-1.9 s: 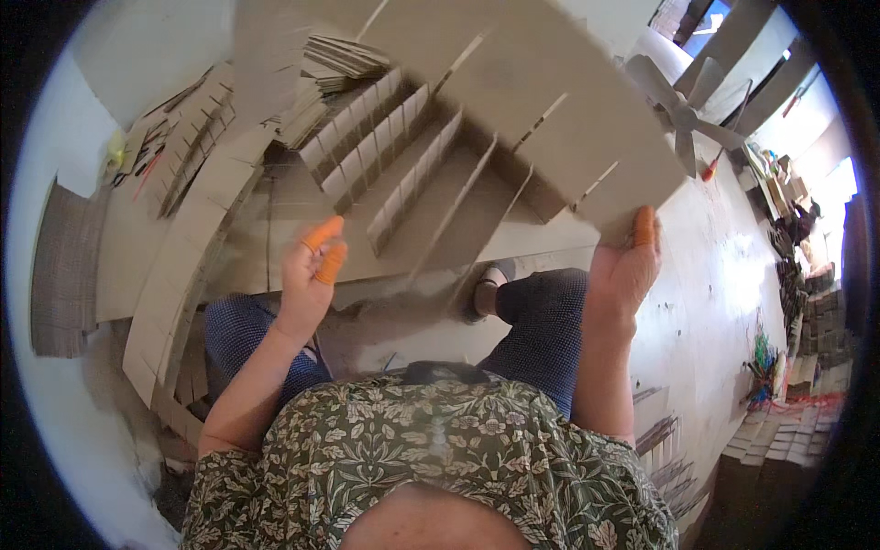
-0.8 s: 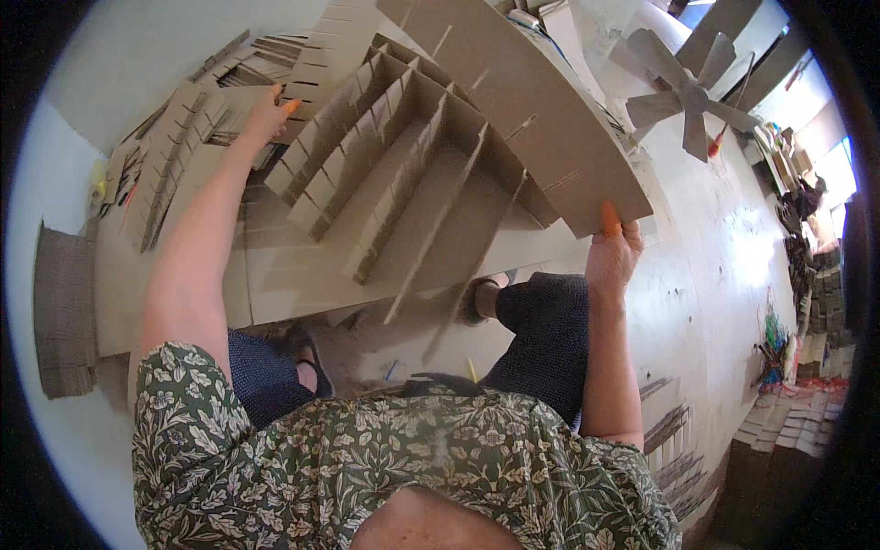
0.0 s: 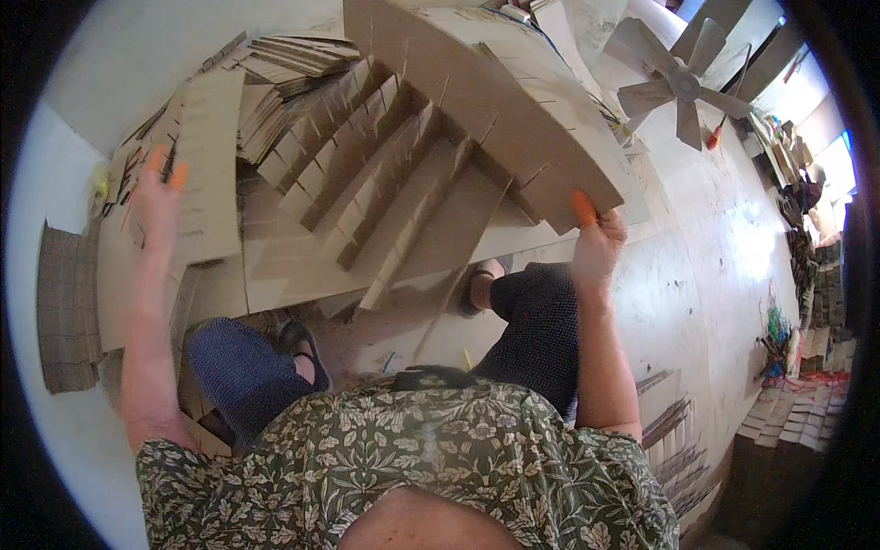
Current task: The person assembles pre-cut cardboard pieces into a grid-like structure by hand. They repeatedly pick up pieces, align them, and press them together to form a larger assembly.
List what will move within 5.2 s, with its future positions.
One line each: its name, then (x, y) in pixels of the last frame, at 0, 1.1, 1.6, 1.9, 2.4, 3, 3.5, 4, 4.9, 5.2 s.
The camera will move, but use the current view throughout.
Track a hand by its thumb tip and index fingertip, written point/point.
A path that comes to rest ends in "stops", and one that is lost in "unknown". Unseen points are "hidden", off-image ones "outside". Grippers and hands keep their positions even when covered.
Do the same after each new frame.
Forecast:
cardboard grid assembly: (406, 168) (406, 168) (406, 168) (387, 193) (387, 194) (386, 198) (392, 195) (386, 192) (385, 193) (393, 194)
long slotted cardboard strip: (488, 103) (452, 104) (451, 115) (457, 112) (466, 113) (465, 112) (463, 118) (460, 116) (469, 107) (464, 130)
left hand: (182, 167)/(167, 152) (242, 229)/(234, 215) (417, 360)/(404, 341) (388, 292)/(383, 289) (398, 298)/(399, 289) (403, 304)/(399, 301) (401, 294)/(398, 290) (409, 301)/(410, 292) stops
right hand: (576, 201)/(574, 191) (561, 198)/(560, 196) (555, 201)/(554, 191) (563, 194)/(560, 185) (557, 197)/(554, 186) (561, 194)/(554, 183) (558, 195)/(554, 184) (557, 200)/(556, 154) (580, 183)/(567, 148) (574, 193)/(558, 159)

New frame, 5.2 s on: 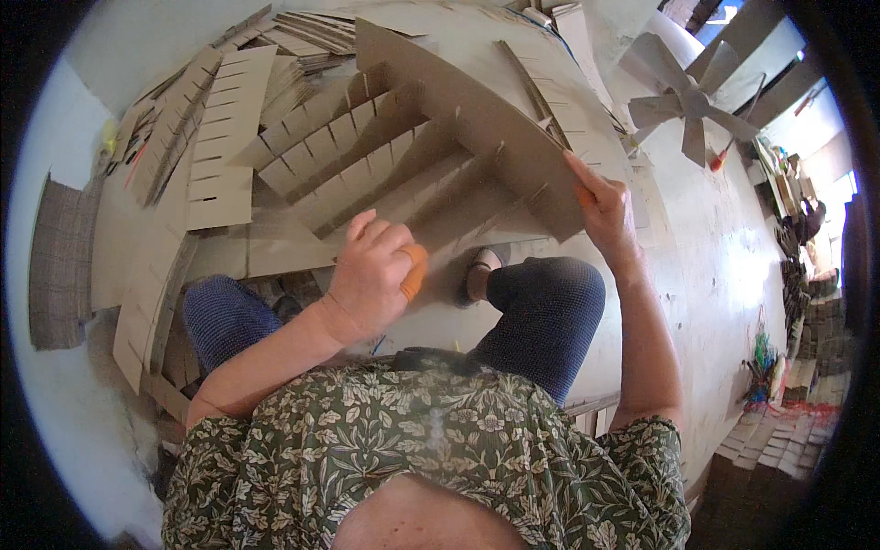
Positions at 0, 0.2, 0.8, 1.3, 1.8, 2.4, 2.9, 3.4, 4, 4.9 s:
cardboard grid assembly: (410, 165) (414, 161) (406, 156) (400, 157) (405, 155) (403, 148) (410, 145) (427, 153) stops
short cardboard strip with many slots: (227, 132) (227, 132) (227, 132) (227, 132) (227, 132) (228, 128) (204, 144) (118, 232) stops
long slotted cardboard strip: (481, 117) (470, 117) (463, 111) (447, 99) (448, 98) (451, 108) (459, 105) (456, 108) (476, 139) hidden
long slotted cardboard strip: hidden hidden (155, 245) (155, 245) (155, 245) (155, 245) (155, 245) (164, 234) (255, 231) (520, 121)
left hand: (416, 269)/(419, 259) (415, 266)/(416, 261) (294, 182)/(283, 162) (268, 171)/(255, 153) (277, 172)/(269, 156) (236, 150)/(206, 131) (183, 165)/(176, 157) (190, 196)/(169, 183) (261, 247)/(266, 213) (353, 266)/(351, 239)
right hand: (580, 188)/(568, 153) (567, 195)/(554, 161) (568, 186)/(561, 152) (490, 118)/(471, 93) (505, 122)/(481, 103) (495, 128)/(475, 108) (496, 120)/(485, 104) (508, 129)/(500, 115) (454, 184)/(416, 191) (603, 238)/(601, 231)

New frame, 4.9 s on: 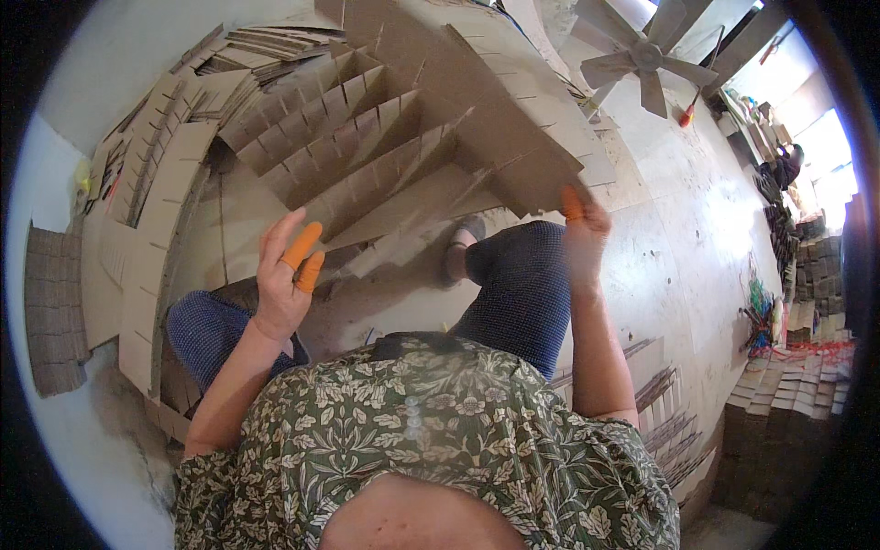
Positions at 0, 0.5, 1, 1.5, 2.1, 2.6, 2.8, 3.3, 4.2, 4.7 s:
long slotted cardboard strip: (461, 89) (437, 95) (426, 106) (420, 105) (417, 106) (407, 104) (407, 104) (407, 104) hidden hidden
long slotted cardboard strip: (158, 234) (158, 234) (158, 234) (158, 234) (158, 234) (152, 258) (153, 250) (170, 177) (398, 89) (408, 90)
left hand: (320, 254)/(314, 227) (320, 252)/(315, 227) (320, 248)/(313, 224) (314, 247)/(307, 224) (295, 242)/(287, 217) (196, 198)/(170, 191) (192, 187)/(183, 197) (197, 190)/(191, 170) (313, 252)/(312, 231) (320, 253)/(321, 234)
right hand: (566, 194)/(563, 187) (547, 191)/(547, 186) (535, 180)/(536, 175) (524, 180)/(526, 164) (520, 189)/(503, 156) (515, 178)/(510, 147) (530, 178)/(528, 149) (437, 156)/(426, 145) (512, 176)/(511, 166) (504, 183)/(505, 173)

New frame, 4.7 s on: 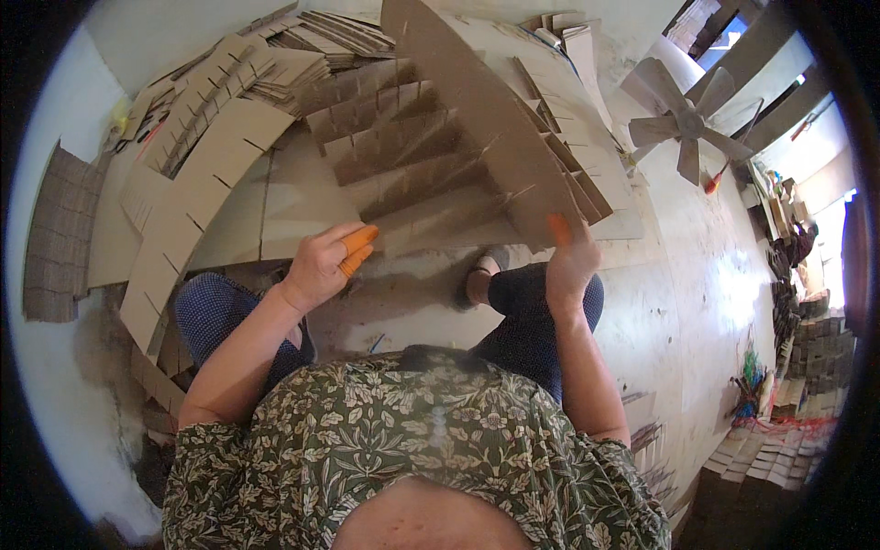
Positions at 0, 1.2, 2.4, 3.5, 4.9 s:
long slotted cardboard strip: (492, 117) (475, 115) (481, 122) (488, 149) (472, 148)
left hand: (367, 251)/(373, 232) (361, 233)/(363, 215) (381, 75)/(373, 61) (433, 197)/(431, 170) (489, 242)/(489, 221)
right hand: (554, 221)/(556, 212) (543, 219)/(545, 217) (553, 237)/(555, 234) (557, 221)/(553, 186) (549, 233)/(538, 206)

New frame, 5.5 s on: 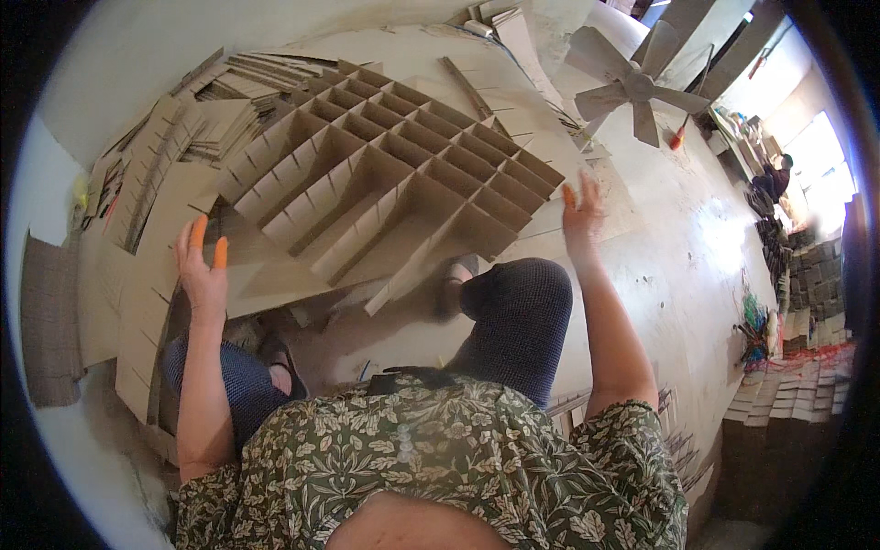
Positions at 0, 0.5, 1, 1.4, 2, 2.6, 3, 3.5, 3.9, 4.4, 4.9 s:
long slotted cardboard strip: (158, 268) (141, 282) (139, 267) (121, 238) (505, 95) (424, 116) (398, 127) (380, 154) (375, 158) (380, 172) (368, 179)
left hand: (219, 241)/(203, 218) (208, 247)/(179, 224) (184, 221)/(180, 218) (163, 218)/(156, 206) (296, 274)/(290, 245) (316, 273)/(314, 254) (318, 273)/(319, 255) (314, 270)/(314, 253) (272, 248)/(267, 231) (294, 258)/(285, 240) (396, 283)/(386, 260)
right hand: (565, 188)/(582, 171) (552, 181)/(549, 158) (544, 206)/(541, 182) (431, 224)/(415, 216) (580, 175)/(586, 158) (536, 192)/(534, 182) (519, 193)/(514, 181) (503, 207)/(501, 196) (499, 207)/(498, 203) (488, 206)/(492, 206) (460, 228)/(468, 230)

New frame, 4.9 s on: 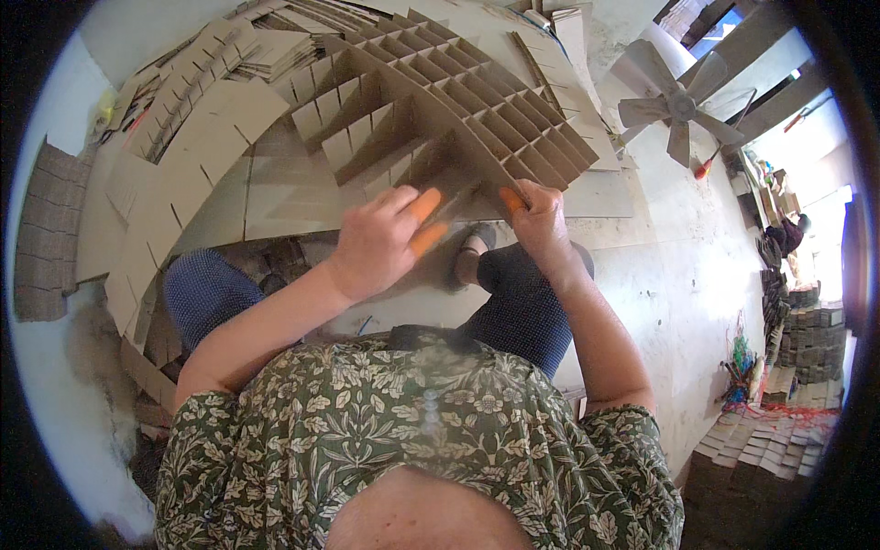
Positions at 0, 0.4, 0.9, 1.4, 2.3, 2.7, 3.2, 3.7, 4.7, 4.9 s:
long slotted cardboard strip: (181, 181) (181, 181) (181, 181) (181, 181) (469, 84) (473, 93) (465, 92) (458, 97) (443, 106) (440, 122)
left hand: (437, 229)/(432, 205) (423, 208)/(414, 202) (470, 197)/(458, 185) (447, 176)/(443, 156) (356, 217)/(361, 186) (362, 215)/(368, 193) (356, 221)/(360, 202) (358, 227)/(363, 208) (347, 19)/(363, 2) (345, 41)/(356, 29)
right hand: (504, 193)/(511, 196) (505, 198)/(513, 200) (502, 197)/(506, 201) (510, 197)/(513, 199) (562, 179)/(571, 160) (556, 195)/(556, 183) (552, 192)/(552, 181) (538, 199)/(538, 191) (521, 209)/(519, 206) (509, 215)/(510, 208)

